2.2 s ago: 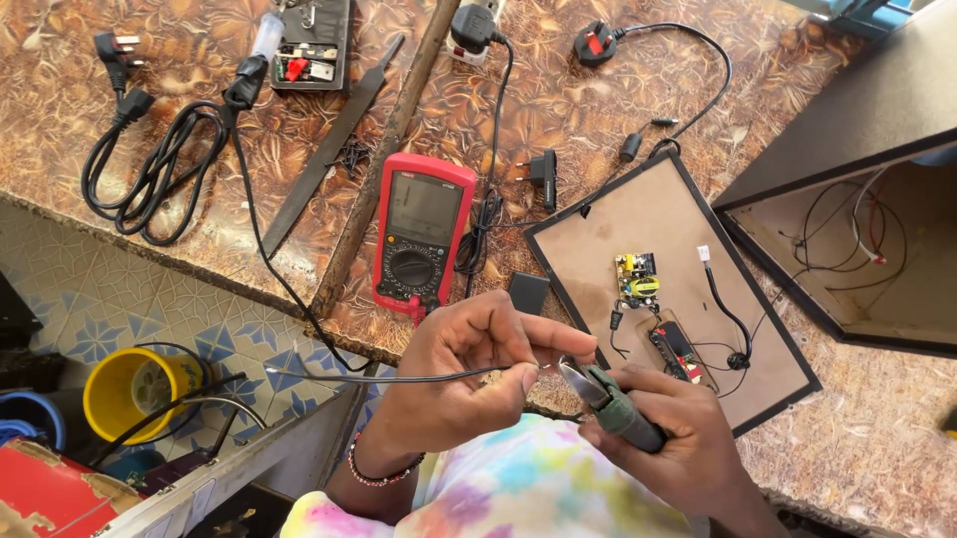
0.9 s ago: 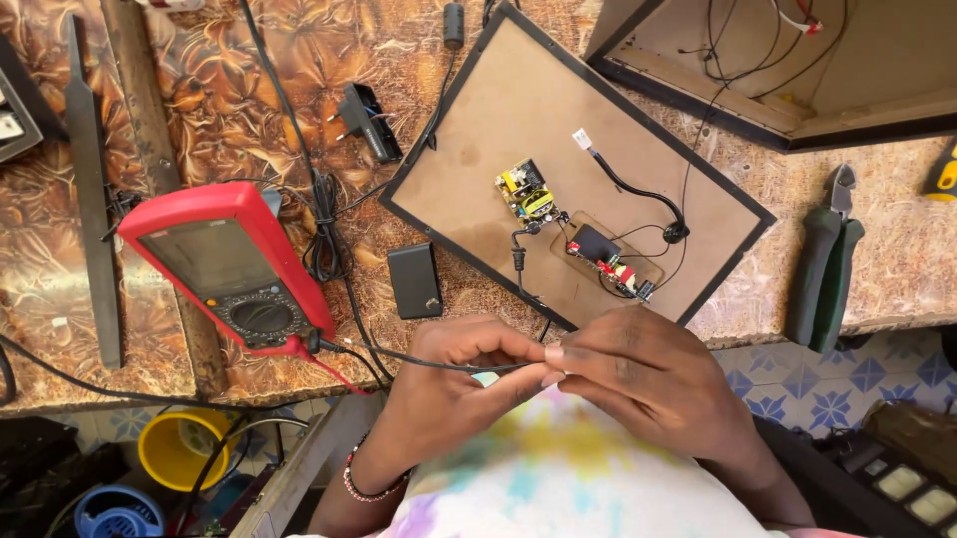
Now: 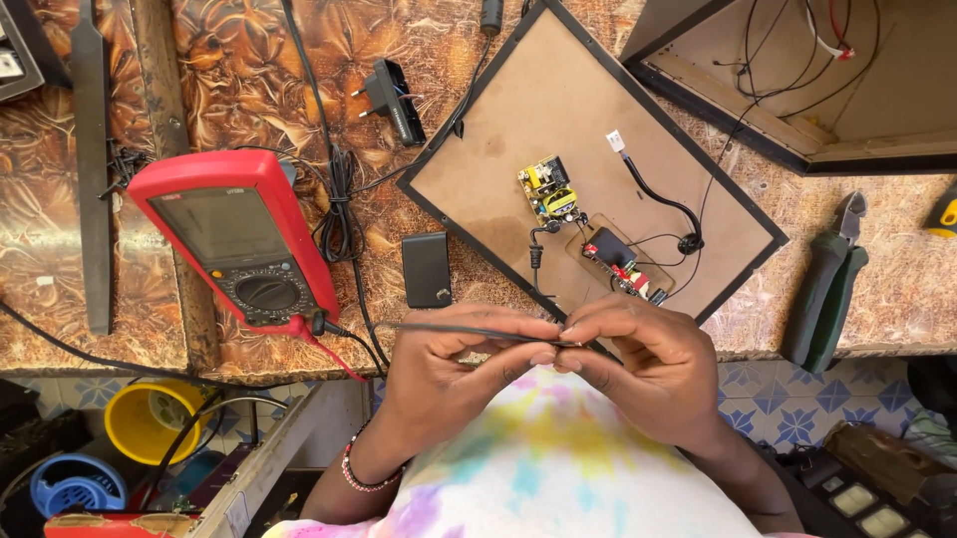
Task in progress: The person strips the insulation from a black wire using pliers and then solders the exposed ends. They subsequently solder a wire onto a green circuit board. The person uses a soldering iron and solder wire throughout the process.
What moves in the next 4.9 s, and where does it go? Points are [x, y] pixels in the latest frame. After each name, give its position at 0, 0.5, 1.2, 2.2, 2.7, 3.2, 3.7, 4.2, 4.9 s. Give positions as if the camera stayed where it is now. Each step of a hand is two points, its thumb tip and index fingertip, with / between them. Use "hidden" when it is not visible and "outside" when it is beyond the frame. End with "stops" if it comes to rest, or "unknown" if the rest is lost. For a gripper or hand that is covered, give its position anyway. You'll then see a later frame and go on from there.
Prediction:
short black wire: [476, 330] [482, 293] [427, 286] [355, 238] [352, 238] [357, 236] hidden hidden hidden
small green circuit board with yellow components: [549, 191] [549, 191] [547, 192] [497, 237] [493, 239] [500, 232] stops
soldering iron with taped handle: hidden hidden hidden hidden hidden hidden outside [46, 396] [682, 292]
left hand: [548, 350]/[554, 339] [544, 357]/[544, 345] [494, 302]/[492, 297] [443, 251]/[447, 246] [432, 253]/[438, 251] [441, 250]/[447, 247] outside [288, 482]/[301, 454] [376, 339]/[430, 357]
right hand: [562, 361]/[571, 337] [565, 342]/[567, 345] [550, 233]/[567, 200] [487, 283]/[516, 208] [490, 266]/[492, 222] [507, 252]/[497, 207] [563, 284]/[572, 243] [551, 365]/[576, 341] [618, 387]/[625, 345]

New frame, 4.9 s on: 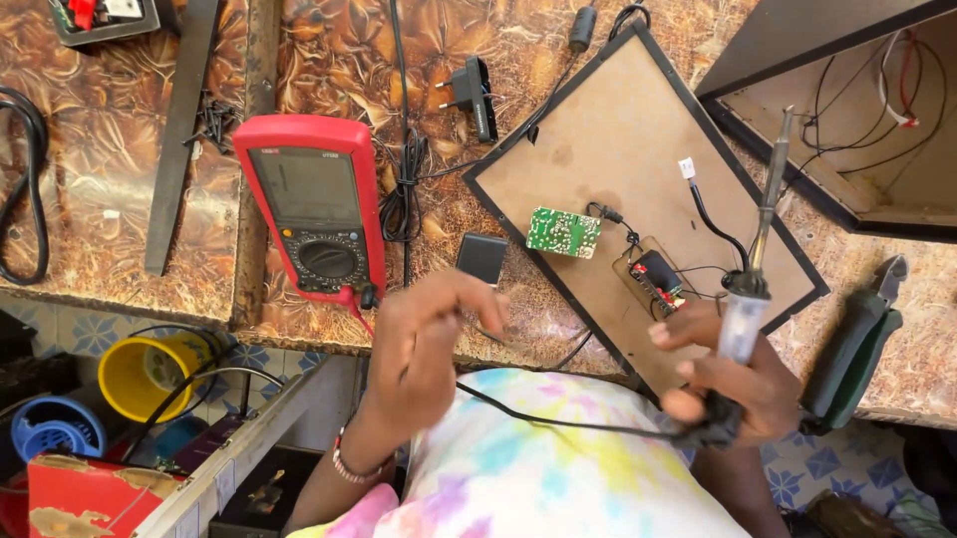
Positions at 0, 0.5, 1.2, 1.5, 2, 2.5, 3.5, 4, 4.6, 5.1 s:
short black wire: hidden [465, 181] [428, 199] stops
soldering iron with taped handle: [742, 317] [677, 298] [692, 278] [688, 271] [681, 278] [679, 277] [697, 257] [691, 264] [704, 265] [692, 264]
left hand: [454, 313]/[492, 342] [536, 253]/[491, 223] [529, 245]/[476, 245] stops
right hand: [660, 403]/[673, 362] [659, 387]/[671, 302] [715, 272]/[710, 265] [715, 264]/[709, 258] [692, 287]/[699, 271] [687, 289]/[699, 265] [716, 248]/[710, 246] [715, 255]/[714, 250] [727, 262]/[724, 253] [714, 254]/[713, 250]

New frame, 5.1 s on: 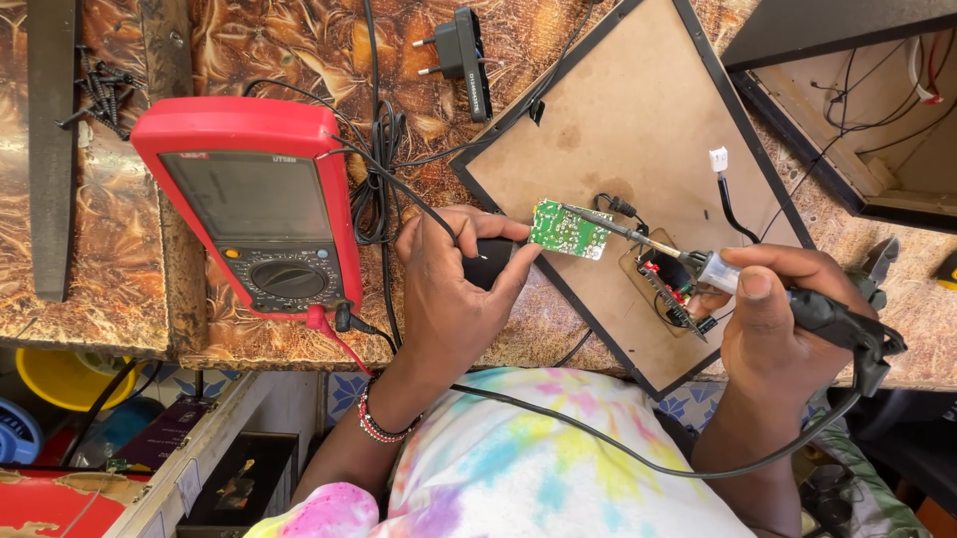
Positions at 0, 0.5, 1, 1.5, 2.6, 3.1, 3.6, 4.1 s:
soldering iron with taped handle: [721, 273] [928, 368] [786, 230] [757, 252] [744, 243] [731, 241] [713, 248] [714, 259]
right hand: [754, 268]/[740, 253] outside/[955, 345] [817, 302]/[823, 209] [818, 248]/[768, 244] [794, 227]/[759, 233] [785, 234]/[749, 234] [757, 244]/[732, 238] [759, 264]/[738, 249]

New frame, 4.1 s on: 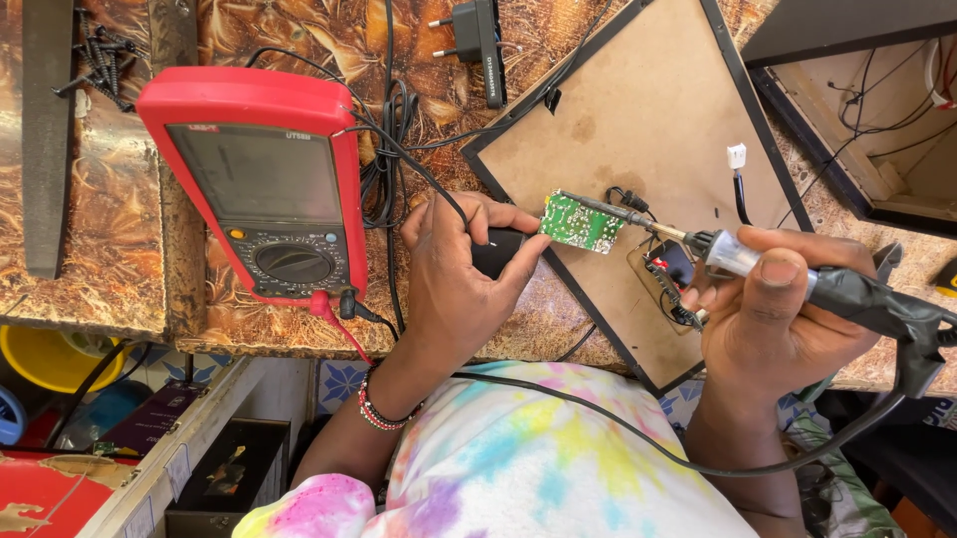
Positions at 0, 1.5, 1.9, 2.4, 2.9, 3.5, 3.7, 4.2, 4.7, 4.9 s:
short black wire: [429, 175] [430, 178] [429, 176] [431, 177] [431, 174] [432, 171] [435, 171] [455, 238] outside outside
soldering iron with taped handle: [730, 254] [737, 235] [736, 240] [729, 242] [731, 251] [733, 253] [747, 261] [727, 59] hidden outside
left hand: [542, 236]/[483, 238] [543, 236]/[481, 239] [543, 237]/[484, 237] [543, 237]/[484, 238] [544, 235]/[485, 237] [546, 232]/[486, 236] [548, 234]/[488, 236] [565, 272]/[499, 261] outside/[307, 526] outside/[215, 524]
right hand: [779, 261]/[753, 245] [788, 229]/[754, 230] [785, 237]/[748, 238] [774, 240]/[742, 234] [779, 256]/[750, 243] [782, 258]/[755, 244] [803, 297]/[785, 263] [729, 125]/[727, 38] unknown

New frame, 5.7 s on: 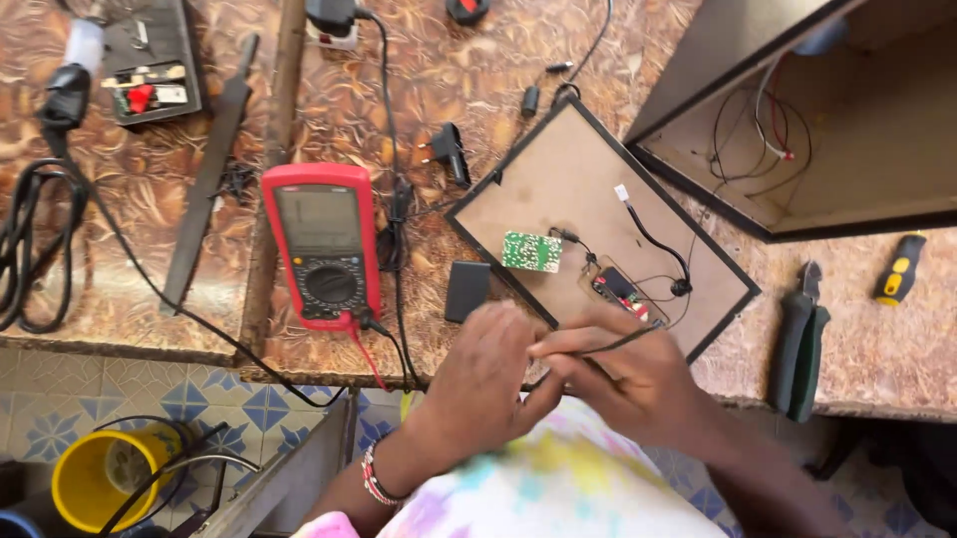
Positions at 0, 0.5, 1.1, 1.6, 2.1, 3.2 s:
short black wire: [598, 348] [698, 330] [685, 322] [623, 340] [621, 315] [613, 295]
left hand: [558, 366]/[540, 334] [512, 273]/[509, 230] [503, 280]/[498, 267] [546, 321]/[548, 320] [542, 314]/[537, 309] [532, 299]/[531, 284]
right hand: [563, 361]/[539, 343] [679, 322]/[654, 322] [627, 303]/[620, 295] [579, 337]/[577, 316] [556, 314]/[558, 323] [553, 302]/[550, 299]

